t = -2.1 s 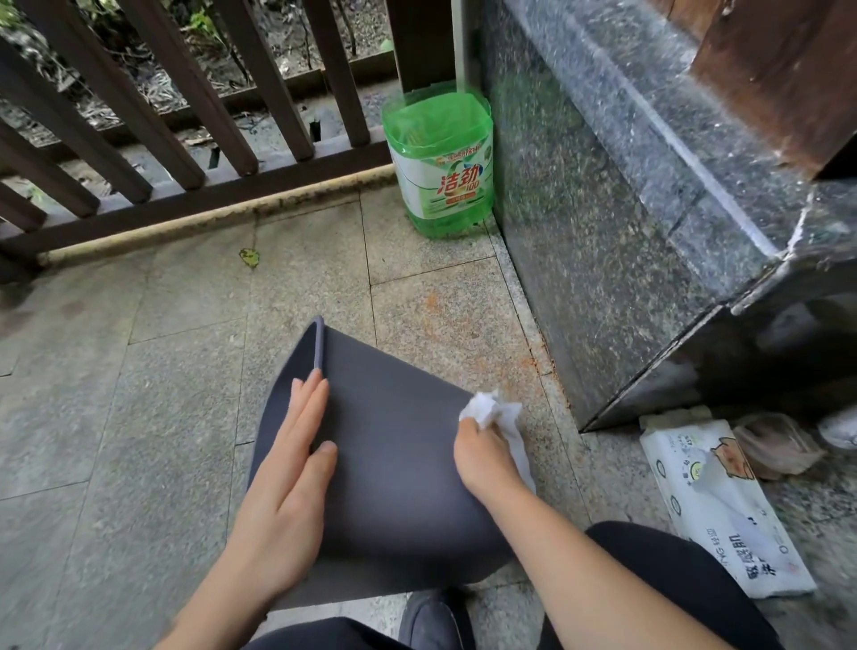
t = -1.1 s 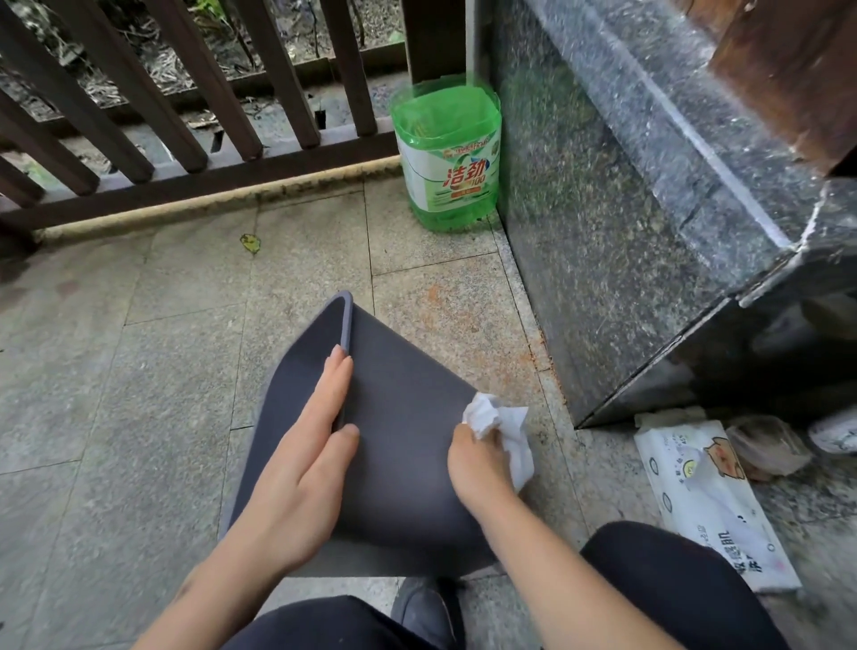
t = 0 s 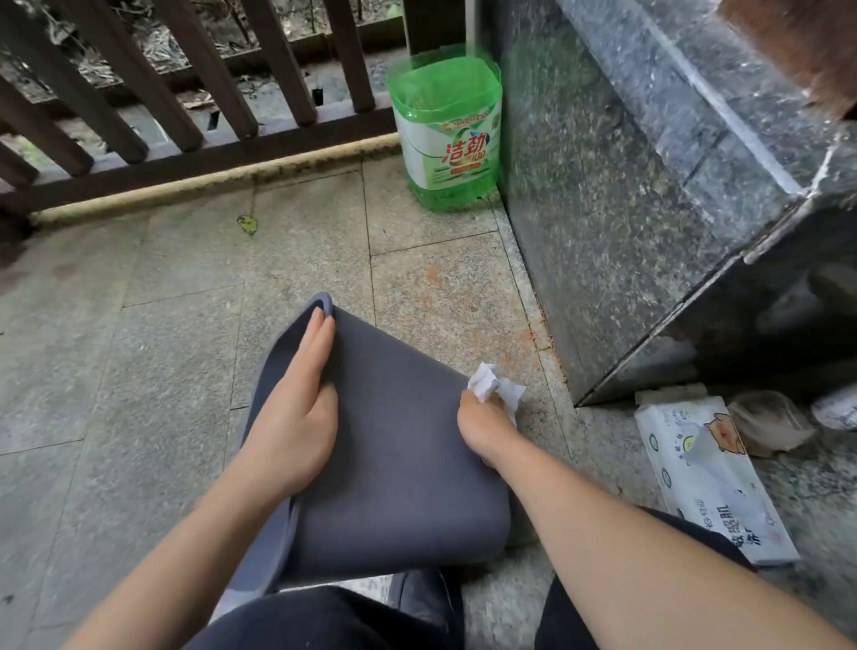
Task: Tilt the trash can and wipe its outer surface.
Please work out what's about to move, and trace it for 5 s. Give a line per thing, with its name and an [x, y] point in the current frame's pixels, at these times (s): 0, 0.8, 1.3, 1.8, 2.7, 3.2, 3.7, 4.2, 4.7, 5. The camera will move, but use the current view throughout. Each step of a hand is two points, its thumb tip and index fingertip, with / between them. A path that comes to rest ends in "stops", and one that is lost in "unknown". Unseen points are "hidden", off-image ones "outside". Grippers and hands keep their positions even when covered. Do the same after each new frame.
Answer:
gray plastic trash can: [375, 449] [382, 353] [394, 365] [386, 384] [391, 377] [401, 387] [405, 381] [410, 382] [402, 384] [393, 387]
white wiping tissue: [495, 390] [510, 310] [482, 312] [510, 348] [440, 350] [399, 310] [499, 328] [520, 338] [415, 280] [416, 342]
left hand: [321, 386]/[328, 316] [364, 324]/[405, 269] [386, 396]/[419, 333] [310, 365]/[303, 300] [357, 339]/[341, 276] [364, 340]/[348, 272] [372, 357]/[374, 274] [369, 362]/[367, 278] [377, 384]/[382, 291] [355, 378]/[355, 289]
right hand: [472, 395]/[479, 402] [498, 327]/[481, 324] [477, 337]/[459, 329] [503, 365]/[483, 371] [417, 375]/[391, 347] [396, 324]/[355, 324] [484, 340]/[467, 333] [512, 351]/[494, 353] [395, 302]/[360, 290] [409, 375]/[369, 353]

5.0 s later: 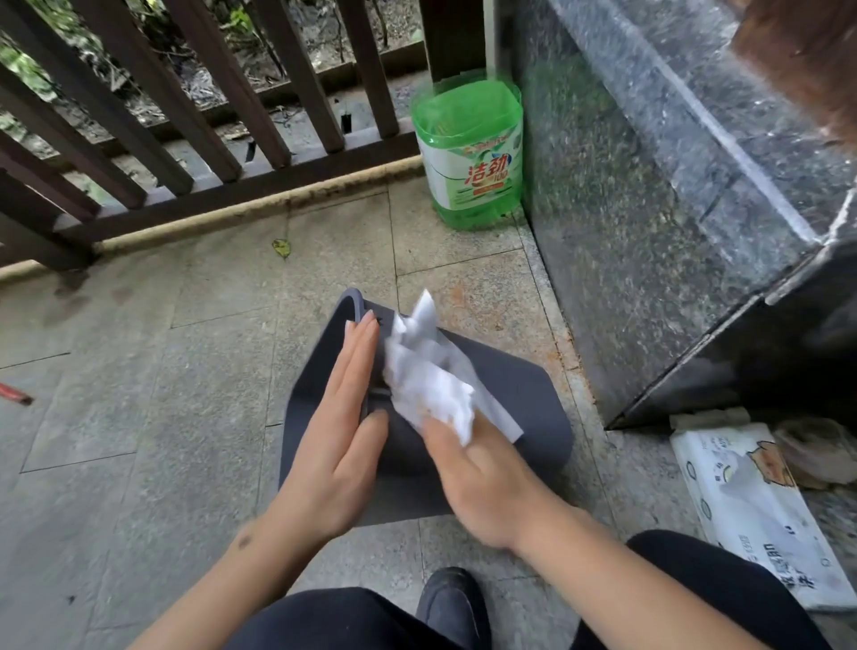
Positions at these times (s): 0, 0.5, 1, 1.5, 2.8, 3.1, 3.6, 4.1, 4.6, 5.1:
gray plastic trash can: [412, 418] [422, 413] [413, 420] [414, 415] [422, 408] [413, 408] [418, 391] [387, 420] [419, 443] [446, 453]
white wiping tissue: [435, 374] [493, 339] [423, 344] [427, 346] [446, 370] [525, 364] [457, 339] [465, 404] [424, 343] [511, 360]
left hand: [377, 409]/[376, 324] [405, 391]/[403, 320] [385, 381]/[381, 319] [393, 373]/[383, 311] [397, 360]/[387, 298] [369, 342]/[360, 285] [395, 391]/[398, 316] [351, 350]/[357, 288] [415, 410]/[415, 329] [440, 390]/[436, 372]
right hand: [428, 407]/[390, 385] [469, 334]/[452, 347] [406, 365]/[371, 333] [404, 360]/[380, 320] [420, 404]/[418, 344] [513, 375]/[514, 341] [442, 359]/[432, 348] [431, 437]/[444, 374] [416, 361]/[393, 332] [514, 364]/[491, 393]

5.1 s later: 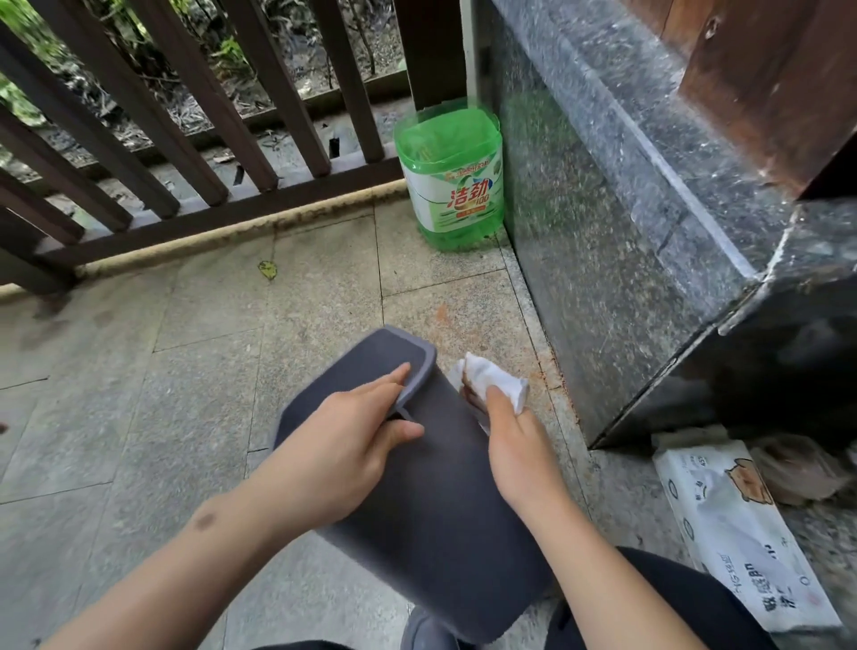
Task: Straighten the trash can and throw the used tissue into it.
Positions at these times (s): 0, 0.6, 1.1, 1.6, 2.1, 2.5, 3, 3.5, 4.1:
gray plastic trash can: [422, 482] [407, 284] [431, 286] [432, 306] [471, 304] [461, 306] [450, 311] stops
white wiping tissue: [489, 385] [591, 350] [578, 354] [578, 357] [591, 360] [599, 357] [505, 234] [449, 258] [442, 342]
left hand: [415, 418]/[413, 400] [424, 352]/[427, 341] [474, 357]/[474, 332] [479, 380]/[482, 367] [502, 388]/[503, 378] [513, 378]/[506, 379] [460, 385]/[414, 320] [461, 377]/[390, 314] [464, 378]/[393, 313]
right hand: [492, 389]/[470, 417] [582, 367]/[555, 406] [577, 363]/[573, 416] [573, 366]/[537, 360] [587, 370]/[550, 374] [597, 371]/[560, 371] [507, 248]/[489, 276] [467, 225]/[442, 246] [448, 297]/[459, 265]

